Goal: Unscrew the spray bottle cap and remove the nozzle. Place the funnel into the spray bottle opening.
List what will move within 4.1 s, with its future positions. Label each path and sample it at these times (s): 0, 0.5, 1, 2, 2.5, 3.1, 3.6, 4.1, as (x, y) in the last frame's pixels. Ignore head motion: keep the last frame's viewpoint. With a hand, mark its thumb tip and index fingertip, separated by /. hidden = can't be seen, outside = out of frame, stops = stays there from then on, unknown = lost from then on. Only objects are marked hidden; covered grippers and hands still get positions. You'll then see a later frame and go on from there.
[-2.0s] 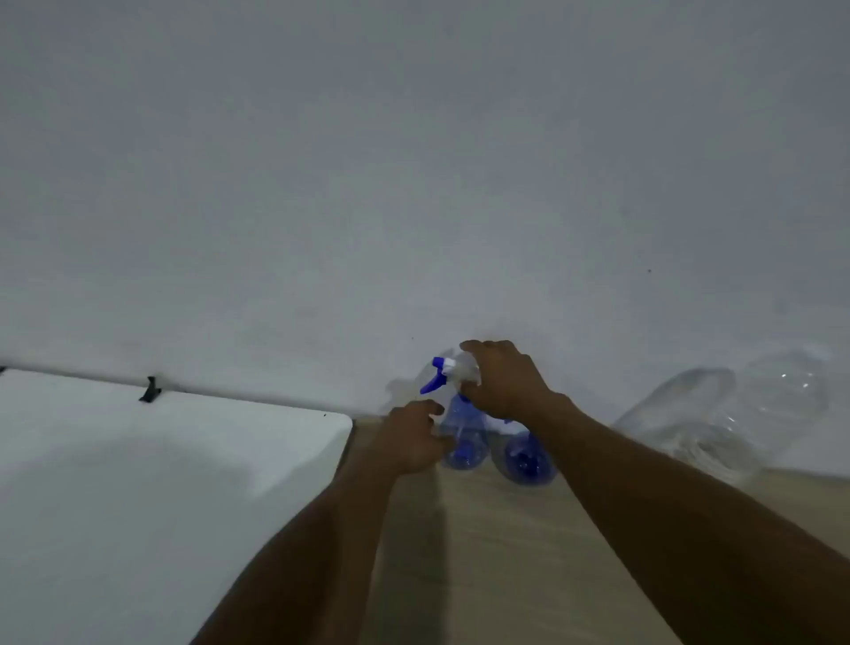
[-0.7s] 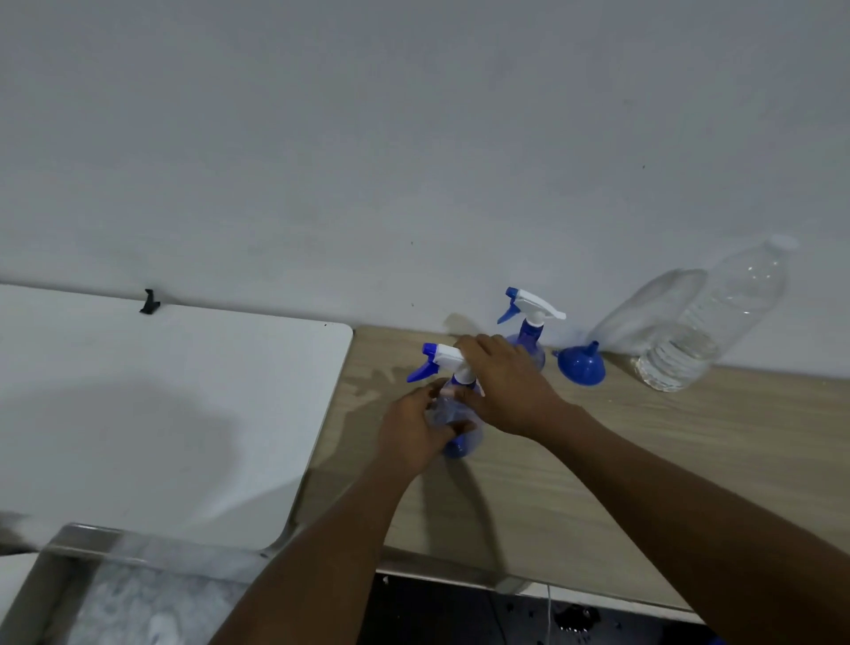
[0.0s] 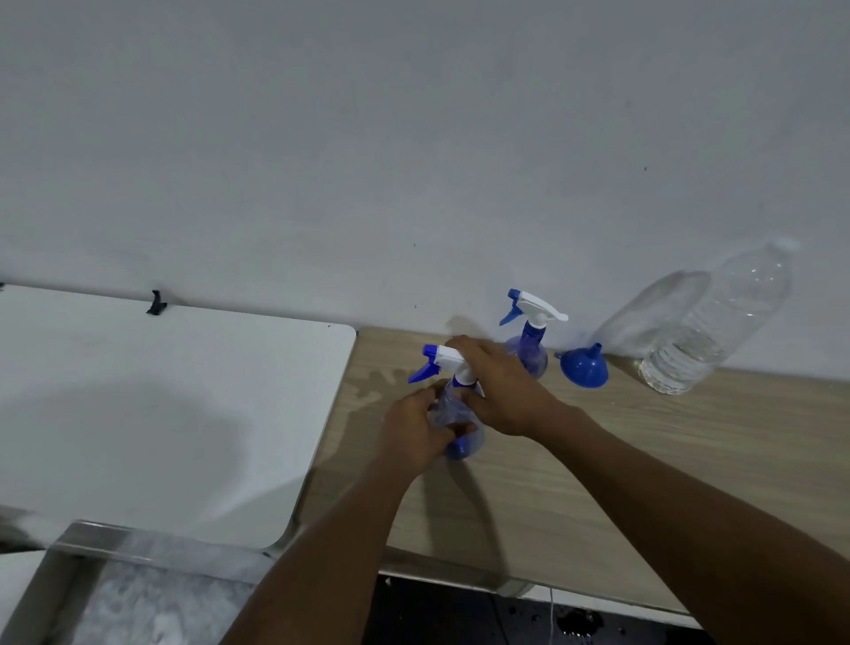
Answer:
white and blue spray nozzle with tube: (445, 358) (455, 356) (451, 361) (534, 376) (518, 419) stops
blue plastic funnel: (584, 366) (584, 366) (584, 366) (584, 366) (584, 366) (584, 366) (589, 368) (567, 396)
left hand: (473, 420)/(448, 389) (479, 425)/(450, 387) (480, 425)/(453, 392) (473, 429)/(453, 384) (472, 428)/(451, 384) (506, 417)/(465, 357) (489, 424)/(462, 389) (490, 427)/(465, 388)
right hand: (454, 392)/(445, 351) (464, 363)/(464, 356) (461, 383)/(454, 361) (544, 379)/(538, 378) (527, 417)/(537, 403) (585, 403)/(594, 375) (583, 397)/(590, 362) (569, 399)/(574, 372)

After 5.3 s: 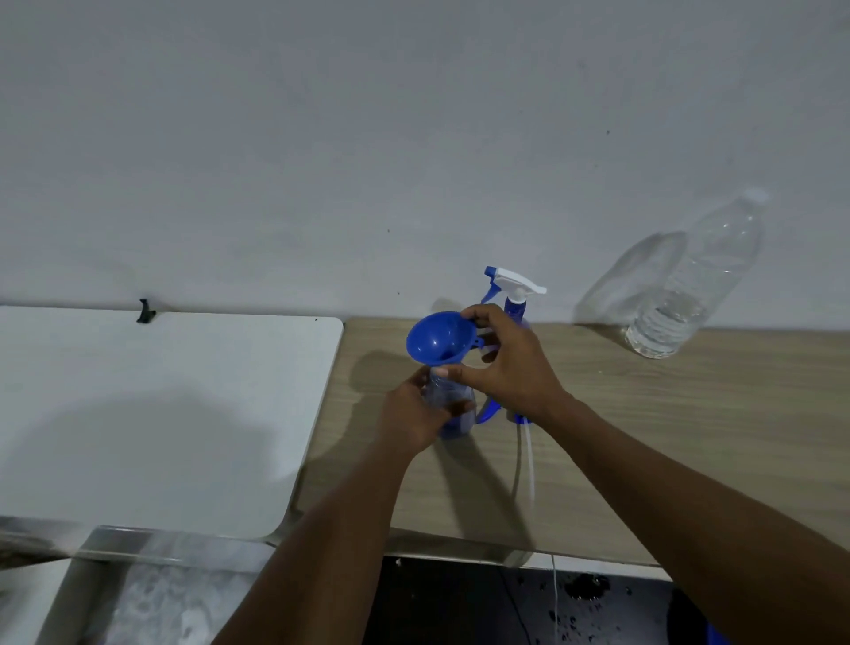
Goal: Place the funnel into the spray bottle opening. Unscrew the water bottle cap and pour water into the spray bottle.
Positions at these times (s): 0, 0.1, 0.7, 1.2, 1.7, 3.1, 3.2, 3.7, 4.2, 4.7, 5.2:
large clear plastic water bottle: (697, 277) (697, 277) (697, 277) (697, 277) (695, 291) (609, 371) (610, 371) (609, 372) (607, 372) (608, 370) (593, 368)
small white bottle cap: (754, 195) (754, 195) (754, 195) (754, 195) (739, 210) (672, 291) (675, 291) (707, 370) (638, 467) stops
left hand: (469, 404)/(446, 380) (465, 405)/(443, 376) (479, 437)/(446, 435) (663, 366)/(631, 339) (748, 285)/(683, 291) (652, 397)/(602, 341) (647, 396)/(602, 339) (641, 412)/(604, 351) (643, 427)/(603, 348) (569, 453)/(553, 414) (462, 409)/(430, 396)
right hand: (438, 371)/(461, 319) (439, 373)/(463, 322) (515, 404)/(539, 361) (745, 250)/(772, 230) (716, 209)/(727, 209) (659, 309)/(641, 280) (646, 308)/(642, 264) (686, 383)/(694, 361) (647, 453)/(649, 416) (591, 382)/(617, 350) (575, 381)/(580, 321)

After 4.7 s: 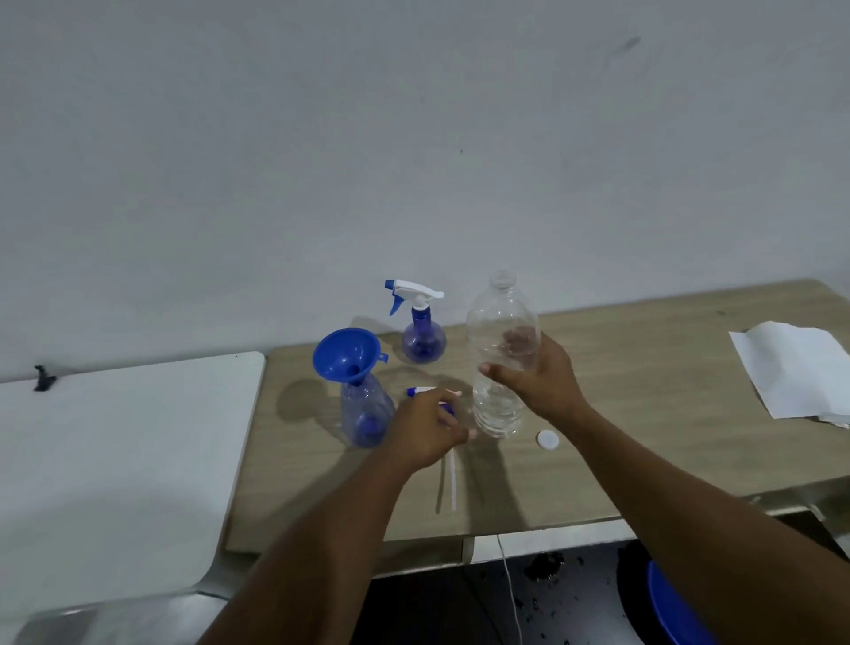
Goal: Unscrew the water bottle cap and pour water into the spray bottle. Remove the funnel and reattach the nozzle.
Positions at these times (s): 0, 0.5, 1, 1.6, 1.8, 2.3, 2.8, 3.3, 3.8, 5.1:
tall translucent blue spray bottle: (365, 411) (366, 411) (373, 410) (374, 409) (375, 409) (376, 408) (378, 409) (378, 409) (378, 408) (383, 415)
large clear plastic water bottle: (503, 356) (480, 357) (481, 362) (495, 352) (497, 352) (499, 353) (505, 353) (506, 354) (508, 353) (506, 338)
left hand: (476, 437)/(462, 405) (374, 416)/(345, 410) (383, 405)/(353, 378) (386, 402)/(360, 383) (385, 401)/(359, 383) (385, 400)/(360, 385) (386, 401)/(360, 384) (387, 401)/(360, 382) (383, 399)/(359, 384) (393, 412)/(366, 388)
right hand: (481, 369)/(503, 337) (459, 370)/(459, 317) (455, 378)/(439, 320) (462, 371)/(443, 325) (465, 371)/(443, 326) (469, 372)/(450, 328) (473, 367)/(454, 322) (470, 367)/(451, 320) (475, 368)/(457, 323) (474, 366)/(528, 313)

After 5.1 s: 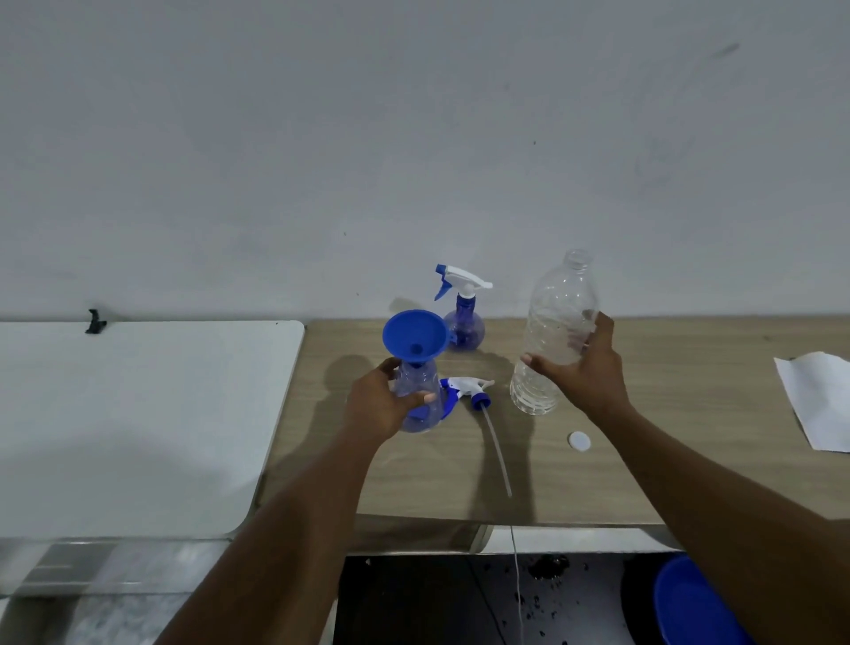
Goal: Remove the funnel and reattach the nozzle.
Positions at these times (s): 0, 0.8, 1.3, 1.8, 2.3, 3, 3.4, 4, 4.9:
tall translucent blue spray bottle: (418, 396) (417, 403) (416, 401) (416, 401) (407, 403) (393, 401) (392, 401) (393, 400) (405, 394)
white and blue spray nozzle with tube: (467, 387) (467, 387) (467, 387) (467, 387) (467, 387) (467, 387) (467, 387) (457, 390) (431, 264)
blue plastic funnel: (414, 335) (408, 338) (408, 325) (406, 326) (409, 328) (450, 419) (455, 458) stops
left hand: (433, 394)/(407, 368) (430, 398)/(407, 380) (427, 398)/(402, 364) (428, 398)/(402, 365) (422, 402)/(400, 372) (406, 405)/(384, 367) (406, 404)/(385, 370) (406, 405)/(385, 369) (418, 401)/(397, 366)
right hand: (522, 358)/(580, 313) (387, 365)/(399, 293) (385, 355)/(400, 279) (382, 356)/(398, 279) (387, 352)/(403, 289) (434, 440)/(465, 415) (446, 486)/(472, 444) (451, 382)/(469, 364) (418, 276)/(433, 264)

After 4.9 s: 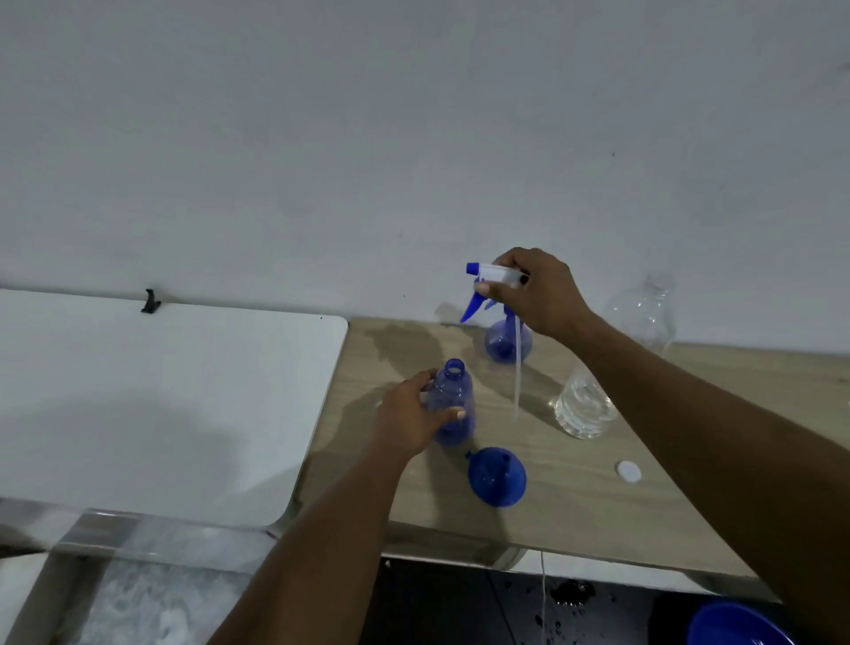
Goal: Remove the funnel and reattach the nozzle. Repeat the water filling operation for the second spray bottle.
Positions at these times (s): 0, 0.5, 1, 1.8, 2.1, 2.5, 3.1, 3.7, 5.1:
tall translucent blue spray bottle: (452, 404) (452, 404) (452, 410) (450, 412) (452, 411) (453, 413) (457, 414) (458, 416) (605, 497)
white and blue spray nozzle with tube: (495, 275) (475, 221) (451, 345) (433, 339) (437, 332) (439, 342) (443, 340) (446, 341) (515, 387)
left hand: (465, 413)/(444, 374) (467, 413)/(448, 380) (465, 411)/(444, 383) (465, 413)/(439, 383) (460, 414)/(442, 383) (468, 413)/(445, 387) (467, 417)/(447, 391) (466, 416)/(450, 395) (397, 420)/(383, 388)
right hand: (480, 286)/(495, 274) (454, 228)/(479, 212) (452, 364)/(448, 341) (437, 370)/(440, 337) (440, 371)/(446, 337) (440, 370)/(445, 337) (443, 374)/(449, 336) (442, 377)/(453, 339) (488, 383)/(515, 417)

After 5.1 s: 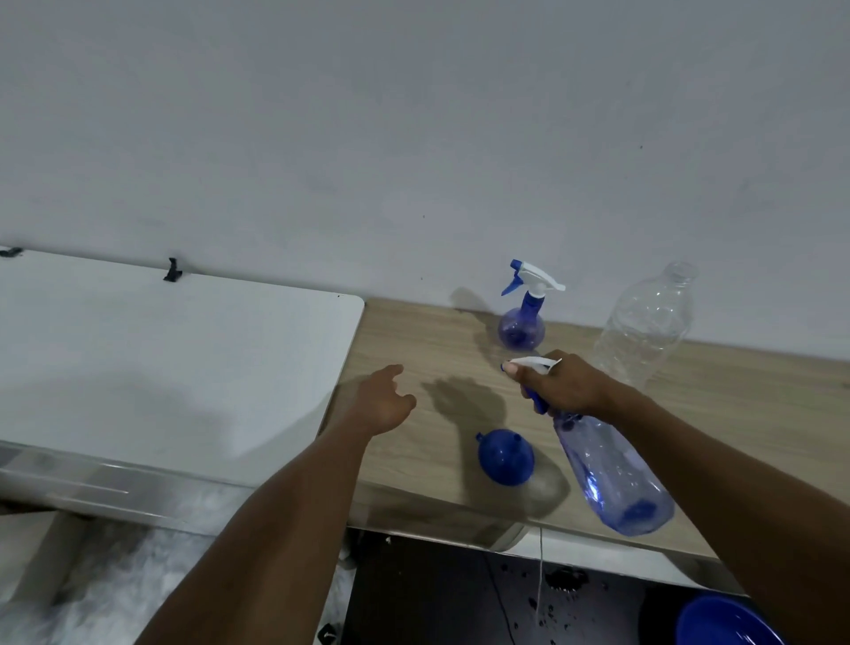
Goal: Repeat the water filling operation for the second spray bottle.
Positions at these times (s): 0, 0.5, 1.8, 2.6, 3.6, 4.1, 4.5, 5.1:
tall translucent blue spray bottle: (614, 476) (617, 478) (444, 300) stops
white and blue spray nozzle with tube: (533, 366) (530, 372) (439, 238) (447, 240) stops
round blue spray bottle with trigger: (521, 328) (521, 328) (521, 328) (514, 333) (445, 419) stops
left hand: (413, 395)/(400, 364) (407, 397)/(396, 367) (416, 328)/(403, 301) (465, 358)/(455, 326) (454, 438)/(447, 397) (456, 439)/(453, 400) stops
right hand: (506, 362)/(530, 396) (505, 369)/(522, 402) (458, 252)/(454, 248) (528, 307)/(525, 281) (440, 394)/(441, 375) (447, 405)/(433, 368) (444, 408)/(441, 357) (461, 414)/(438, 367)

